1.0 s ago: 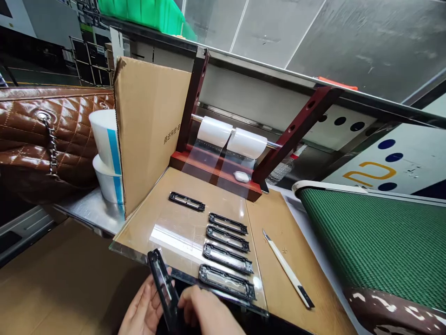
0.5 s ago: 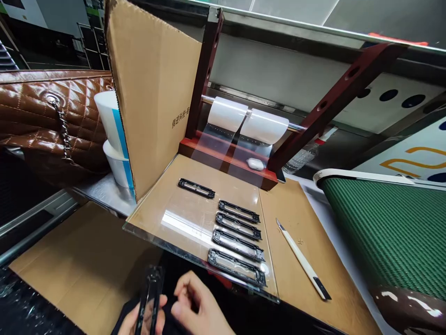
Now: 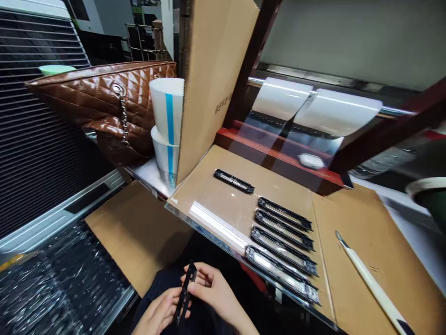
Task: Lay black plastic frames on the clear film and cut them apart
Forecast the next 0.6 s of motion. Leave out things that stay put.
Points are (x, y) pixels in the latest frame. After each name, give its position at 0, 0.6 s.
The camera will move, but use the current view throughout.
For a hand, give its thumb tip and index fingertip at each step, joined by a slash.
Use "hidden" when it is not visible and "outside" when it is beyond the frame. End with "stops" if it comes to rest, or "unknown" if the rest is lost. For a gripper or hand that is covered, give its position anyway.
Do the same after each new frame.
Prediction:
black plastic frame: (185, 295) (140, 306)
left hand: (170, 290)/(183, 291) (136, 314)/(137, 299)
right hand: (184, 289)/(182, 271) (185, 264)/(181, 260)

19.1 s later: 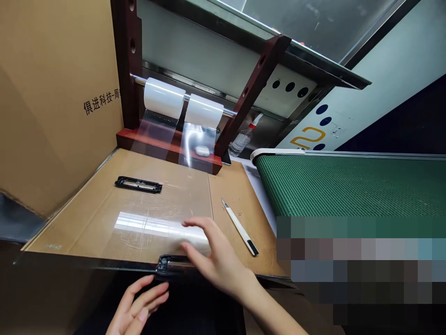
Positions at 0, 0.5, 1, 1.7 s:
black plastic frame: (139, 184) (130, 184) (115, 205) (105, 224)
right hand: (186, 243)/(183, 224) (148, 188)/(142, 175) (140, 214)/(131, 198) (131, 235)/(117, 211)

